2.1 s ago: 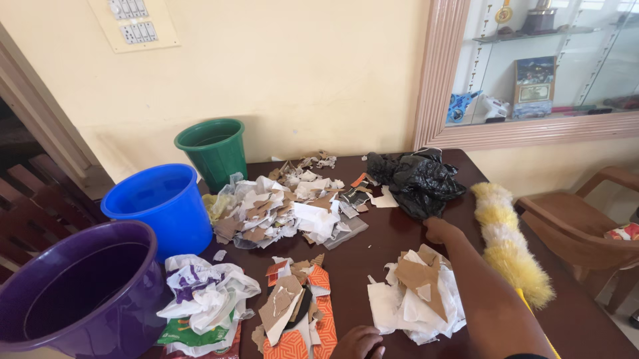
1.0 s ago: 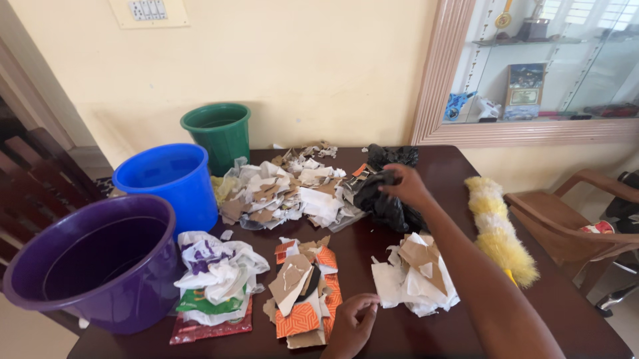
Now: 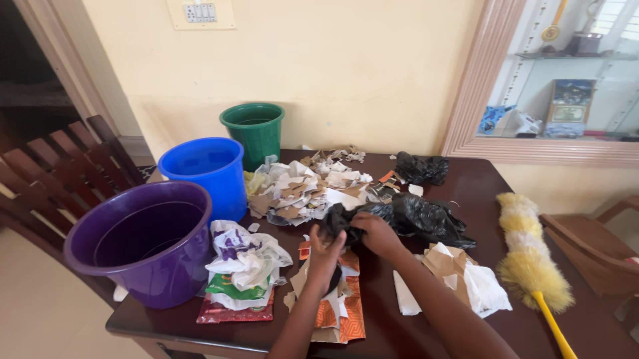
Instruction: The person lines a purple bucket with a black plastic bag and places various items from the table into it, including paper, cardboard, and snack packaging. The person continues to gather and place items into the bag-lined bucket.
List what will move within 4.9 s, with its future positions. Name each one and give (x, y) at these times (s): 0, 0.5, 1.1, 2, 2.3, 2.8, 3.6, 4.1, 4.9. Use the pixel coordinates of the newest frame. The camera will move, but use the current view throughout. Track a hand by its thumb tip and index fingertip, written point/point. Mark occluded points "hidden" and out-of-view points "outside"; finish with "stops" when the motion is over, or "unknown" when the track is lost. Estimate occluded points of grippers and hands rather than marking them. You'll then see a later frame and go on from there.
black plastic bag: (342, 223) (336, 230) (337, 230) (359, 236) (368, 237) (379, 235) (404, 232) (467, 229) (470, 238)
left hand: (342, 234)/(317, 226) (328, 231)/(328, 217) (205, 212)/(194, 204) (349, 281)/(318, 246) (351, 278)/(329, 240) (350, 252)/(330, 231) (316, 226)/(318, 222) (401, 258)/(406, 252) (394, 275)/(408, 272)
right hand: (367, 234)/(353, 223) (339, 245)/(341, 208) (354, 234)/(342, 219) (363, 244)/(367, 232) (374, 246)/(378, 232) (389, 244)/(391, 231) (413, 243)/(421, 227) (471, 235)/(475, 224) (473, 245)/(478, 234)

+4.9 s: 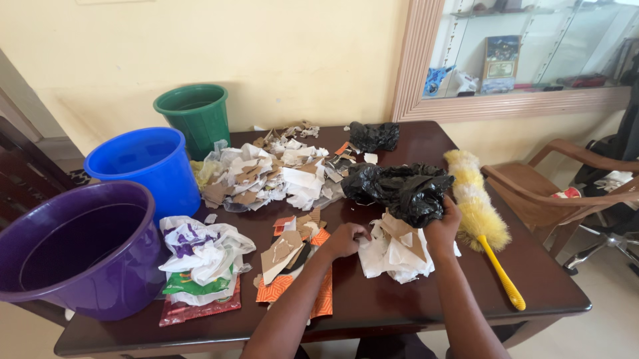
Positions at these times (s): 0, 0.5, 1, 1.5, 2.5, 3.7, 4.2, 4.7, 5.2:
purple plastic bucket: (78, 249) (78, 249) (78, 249) (73, 256) (186, 176) (258, 159) (316, 190) (321, 211) (320, 216)
black plastic bag: (419, 197) (420, 197) (396, 202) (377, 206) (391, 204) (411, 198) (408, 197) (329, 208) (323, 213)
left hand: (356, 243)/(368, 238) (350, 230)/(360, 222) (78, 233)/(27, 228) (5, 288)/(5, 288) (123, 210)/(100, 188) (199, 189)/(178, 169) (266, 205)/(258, 190) (268, 214)/(263, 189) (283, 216)/(274, 201)
right hand: (421, 204)/(425, 193) (425, 207)/(426, 194) (399, 209)/(400, 196) (382, 215)/(385, 200) (393, 213)/(396, 199) (406, 205)/(409, 196) (395, 204)/(395, 201) (336, 196)/(332, 196) (341, 216)/(338, 205)

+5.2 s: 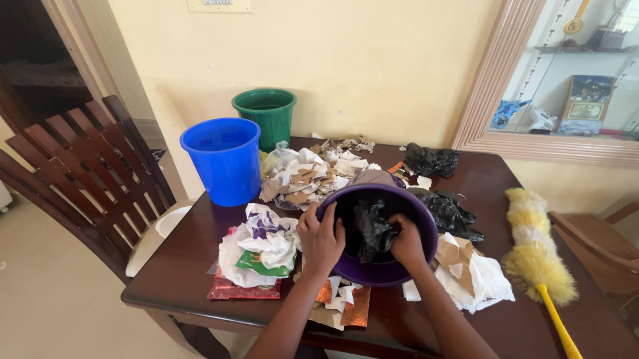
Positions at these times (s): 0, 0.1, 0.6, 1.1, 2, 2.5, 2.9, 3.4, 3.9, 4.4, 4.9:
purple plastic bucket: (376, 227) (382, 229) (394, 233) (394, 233) (401, 234) (401, 232) (378, 224) (373, 222) (378, 220) (368, 221) (374, 222)
black plastic bag: (372, 227) (372, 228) (377, 230) (389, 244) (391, 256) (385, 253) (374, 240) (368, 237) (368, 236) (363, 235) (370, 234)
left hand: (338, 221)/(333, 205) (344, 222)/(336, 206) (377, 249)/(362, 217) (357, 235)/(360, 216) (359, 236)/(355, 225) (351, 214)/(348, 213) (330, 211)/(328, 209) (328, 212)/(322, 209) (332, 216)/(328, 216) (323, 204)/(317, 210) (331, 210)/(325, 206)
right hand: (390, 233)/(389, 222) (390, 232)/(386, 224) (386, 234)/(380, 214) (406, 239)/(405, 228) (403, 238)/(401, 236) (405, 245)/(401, 232) (399, 239)/(395, 228) (394, 237)/(392, 222) (393, 235)/(387, 224) (388, 231)/(387, 225) (391, 217)/(386, 220)

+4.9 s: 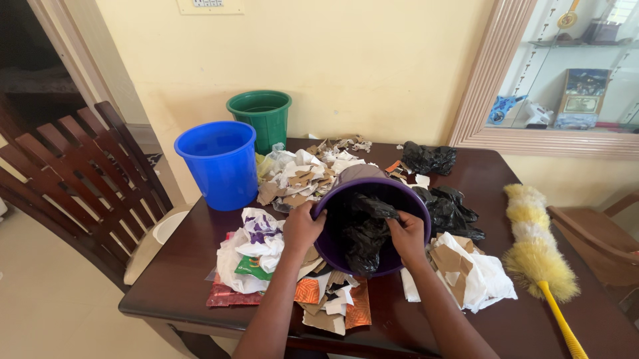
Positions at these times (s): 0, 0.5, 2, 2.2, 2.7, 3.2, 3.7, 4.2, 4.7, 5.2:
purple plastic bucket: (370, 221) (374, 221) (409, 226) (409, 226) (398, 228) (399, 207) (407, 215) stops
black plastic bag: (366, 233) (367, 232) (382, 235) (382, 240) (402, 228) (398, 247) (413, 246) (389, 245) (397, 249) (412, 241)
left hand: (326, 211)/(320, 207) (327, 209)/(323, 211) (382, 227)/(375, 200) (372, 216)/(373, 208) (366, 193)/(366, 186) (366, 183)/(361, 188) (416, 243)/(399, 211) (373, 203)/(386, 190) (376, 199)/(394, 184) (388, 206)/(399, 199)
right hand: (387, 215)/(382, 219) (391, 216)/(386, 218) (400, 215)/(389, 218) (396, 220)/(387, 218) (437, 212)/(438, 203) (468, 207)/(462, 203) (462, 201)/(442, 198) (405, 236)/(406, 232) (423, 248)/(438, 234) (437, 234)/(422, 225)

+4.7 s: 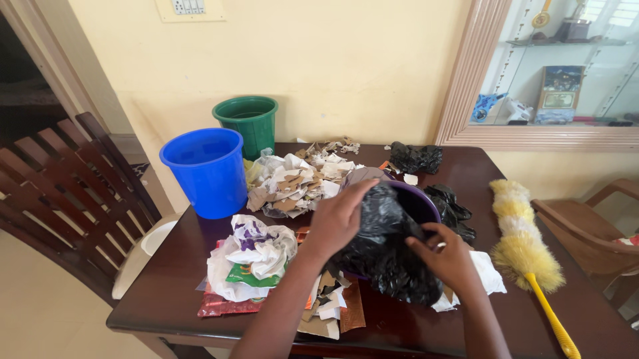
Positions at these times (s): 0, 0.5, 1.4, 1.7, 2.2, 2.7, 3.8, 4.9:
purple plastic bucket: (394, 214) (394, 214) (387, 195) (385, 183) (404, 206) (380, 185) (378, 217) (380, 203)
black plastic bag: (384, 244) (399, 236) (392, 238) (403, 234) (382, 254) (384, 238) (376, 231) (378, 194)
left hand: (361, 196)/(378, 180) (373, 203)/(383, 196) (350, 189)/(348, 181) (346, 182)/(341, 171) (352, 194)/(348, 182) (355, 205)/(350, 188) (319, 210)/(328, 188) (327, 208)/(318, 195)
right hand: (410, 243)/(424, 228) (423, 228)/(408, 219) (418, 231)/(417, 219) (463, 231)/(465, 214) (403, 251)/(404, 233) (447, 190)/(433, 181) (419, 218)/(433, 214) (433, 193)/(438, 187)

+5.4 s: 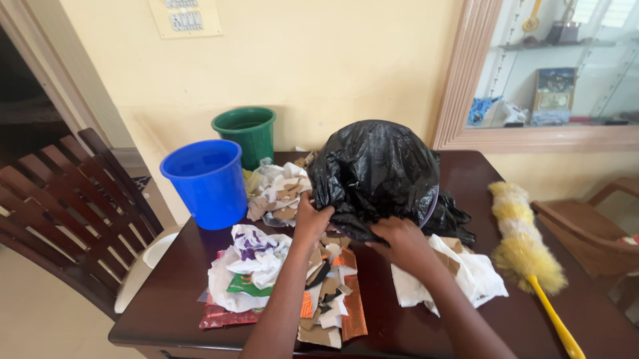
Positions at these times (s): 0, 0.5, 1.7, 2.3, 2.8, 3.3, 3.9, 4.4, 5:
purple plastic bucket: (374, 189) (363, 188) (374, 194) (381, 204) (386, 207) (396, 226) (382, 225) stops
black plastic bag: (374, 181) (363, 182) (374, 192) (383, 202) (386, 203) (397, 223) (380, 224) (380, 232) (383, 227)
left hand: (332, 207)/(322, 194) (323, 214)/(316, 199) (330, 213)/(327, 205) (328, 213)/(325, 210) (330, 210)/(331, 208) (341, 228)/(340, 222) (329, 226)/(322, 214) (327, 229)/(317, 223) (329, 213)/(322, 223)
right hand: (367, 245)/(371, 228) (386, 256)/(394, 237) (416, 244)/(413, 234) (459, 201)/(463, 200) (390, 237)/(379, 223) (356, 239)/(353, 226) (378, 215)/(385, 187) (402, 189)/(414, 180) (344, 243)/(347, 213)

